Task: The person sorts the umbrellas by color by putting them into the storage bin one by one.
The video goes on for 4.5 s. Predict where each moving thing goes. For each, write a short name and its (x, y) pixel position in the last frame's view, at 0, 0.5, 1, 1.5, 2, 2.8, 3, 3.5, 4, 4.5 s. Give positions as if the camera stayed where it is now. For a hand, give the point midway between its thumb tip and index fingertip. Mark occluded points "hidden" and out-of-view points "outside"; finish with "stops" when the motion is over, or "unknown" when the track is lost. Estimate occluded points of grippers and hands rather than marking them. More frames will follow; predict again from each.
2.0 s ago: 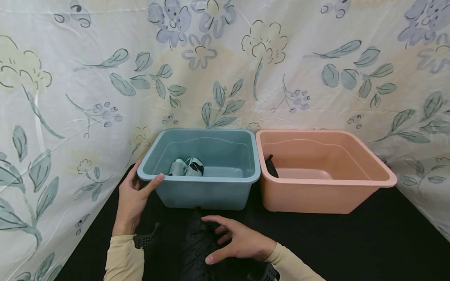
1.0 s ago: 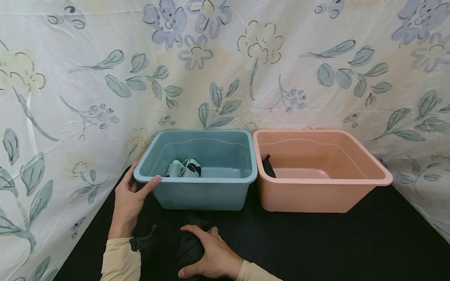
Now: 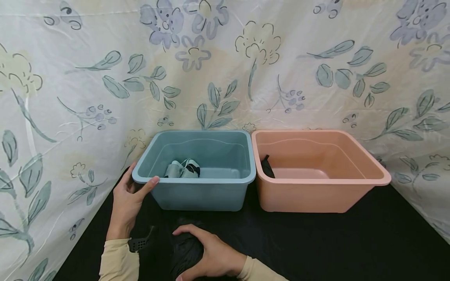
black folded umbrella: (189, 252) (197, 244) (221, 231) (246, 218) (281, 216) (302, 211) (306, 209) (312, 203) (319, 178) (311, 153)
right hand: (177, 252) (187, 234) (208, 220) (237, 204) (274, 202) (298, 198) (302, 196) (310, 192) (316, 165) (302, 139)

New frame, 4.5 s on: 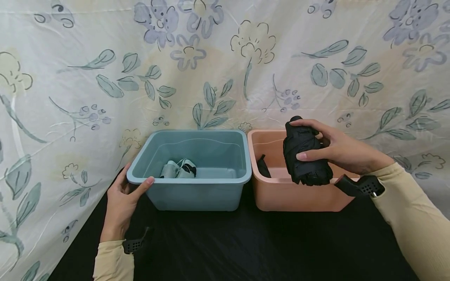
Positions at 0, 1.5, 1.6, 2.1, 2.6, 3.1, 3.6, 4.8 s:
black folded umbrella: (307, 153) (285, 153) (284, 153) (283, 159) (287, 163) (287, 165) (286, 166) (279, 170)
right hand: (297, 139) (275, 142) (275, 143) (273, 150) (277, 158) (277, 162) (276, 163) (277, 158)

